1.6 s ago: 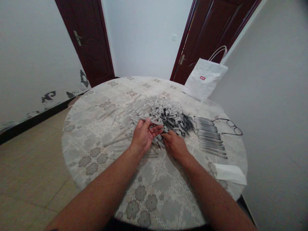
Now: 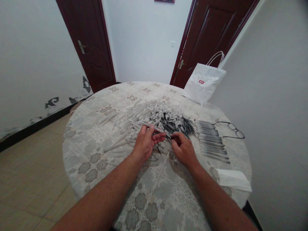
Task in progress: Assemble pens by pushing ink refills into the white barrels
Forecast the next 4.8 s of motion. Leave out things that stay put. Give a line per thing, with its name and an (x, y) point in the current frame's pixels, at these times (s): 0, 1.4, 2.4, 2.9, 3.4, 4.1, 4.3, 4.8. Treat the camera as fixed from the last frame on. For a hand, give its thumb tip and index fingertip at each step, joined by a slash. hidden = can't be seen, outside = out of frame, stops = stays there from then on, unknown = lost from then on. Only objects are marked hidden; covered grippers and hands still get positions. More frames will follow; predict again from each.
white pen barrel: (154, 128) (160, 131) stops
left hand: (155, 125)/(153, 128) (163, 129)/(159, 131) (165, 132)/(162, 133) stops
right hand: (173, 140)/(171, 138) (173, 139)/(175, 137) (173, 140)/(174, 138) (177, 138)/(175, 147) (176, 140)/(175, 148) (177, 139)/(175, 148) (174, 141)/(174, 141) (175, 141)/(174, 144)

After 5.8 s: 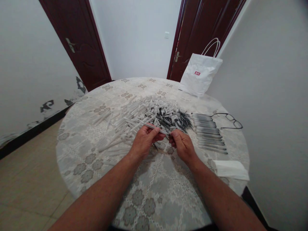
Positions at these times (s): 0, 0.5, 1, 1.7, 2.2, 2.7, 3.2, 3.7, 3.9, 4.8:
white pen barrel: (156, 129) (147, 124) (147, 125) (145, 125) (154, 128) (180, 118) (186, 118) (190, 116) (193, 116) (177, 133)
left hand: (160, 128)/(157, 129) (151, 123)/(150, 125) (151, 123)/(150, 126) (149, 123)/(149, 126) (159, 128)/(158, 130) (162, 135)/(163, 135) (172, 137)/(176, 132) (175, 138)/(175, 136) (172, 138)/(171, 138) (168, 139)/(164, 138)
right hand: (174, 132)/(170, 140) (176, 130)/(174, 129) (175, 131)/(172, 130) (163, 141)/(161, 138) (165, 138)/(163, 133) (191, 122)/(188, 123) (201, 120)/(197, 120) (205, 119)/(200, 119) (210, 119)/(206, 118) (192, 130)/(188, 131)

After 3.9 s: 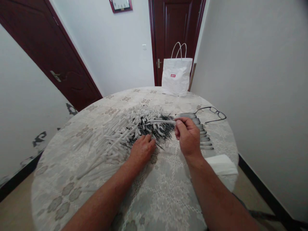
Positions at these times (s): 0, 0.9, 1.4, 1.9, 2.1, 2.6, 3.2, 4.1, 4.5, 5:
white pen barrel: (163, 121) (155, 142) (154, 143) (157, 141) (155, 142) (153, 142) (145, 141) (147, 143) (150, 148) (193, 136)
left hand: (154, 147)/(154, 147) (147, 149)/(145, 149) (146, 150)/(145, 147) (145, 148)/(145, 146) (145, 149)/(145, 145) (144, 148)/(146, 145) (132, 138)/(138, 139) (139, 140)/(142, 141) (148, 150)/(149, 148) (147, 148)/(149, 149)
right hand: (178, 121)/(176, 121) (167, 136)/(165, 137) (165, 138)/(165, 140) (169, 137)/(168, 138) (167, 137)/(166, 138) (164, 139)/(163, 137) (158, 146)/(155, 143) (157, 143)/(158, 153) (157, 152)/(157, 150) (201, 137)/(199, 136)

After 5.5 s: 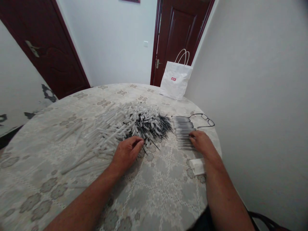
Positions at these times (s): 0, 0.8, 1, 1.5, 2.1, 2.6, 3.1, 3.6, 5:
white pen barrel: hidden hidden hidden (120, 132) (131, 134) (123, 134) (125, 133) stops
left hand: (143, 142)/(144, 144) (127, 133)/(129, 132) (123, 131)/(127, 131) (125, 132)/(128, 132) (132, 132)/(135, 134) (130, 131)/(132, 134) (132, 132)/(133, 135) (132, 132)/(133, 135) (127, 129)/(126, 132)
right hand: (191, 138)/(189, 136) (139, 155)/(141, 152) (135, 152)/(139, 150) (143, 141)/(146, 143) (148, 136)/(146, 139) (162, 134)/(164, 133) (161, 136)/(161, 132) (162, 138)/(159, 133) (151, 134)/(153, 133)

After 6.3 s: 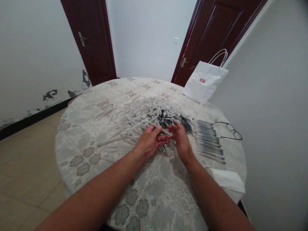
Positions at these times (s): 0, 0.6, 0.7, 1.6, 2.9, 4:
white pen barrel: (161, 129) (153, 122) (152, 122) (156, 125) stops
left hand: (163, 127)/(162, 129) (151, 119)/(151, 122) (151, 119)/(152, 122) (157, 122)/(155, 126) (161, 124)/(160, 127) (163, 126)/(161, 128)
right hand: (179, 131)/(172, 124) (172, 141)/(169, 140) (171, 142)/(169, 140) (170, 136)/(170, 132) stops

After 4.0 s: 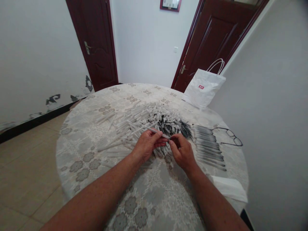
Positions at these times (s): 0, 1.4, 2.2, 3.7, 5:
white pen barrel: (157, 132) (158, 133) (158, 134) (189, 129) (176, 140)
left hand: (163, 132)/(161, 134) (164, 133)/(162, 135) (164, 133)/(162, 134) (171, 151)/(170, 147) (162, 145)/(159, 143)
right hand: (171, 142)/(171, 139) (173, 141)/(171, 147) (171, 143)/(170, 141) (204, 130)/(202, 129) (196, 137)/(191, 135)

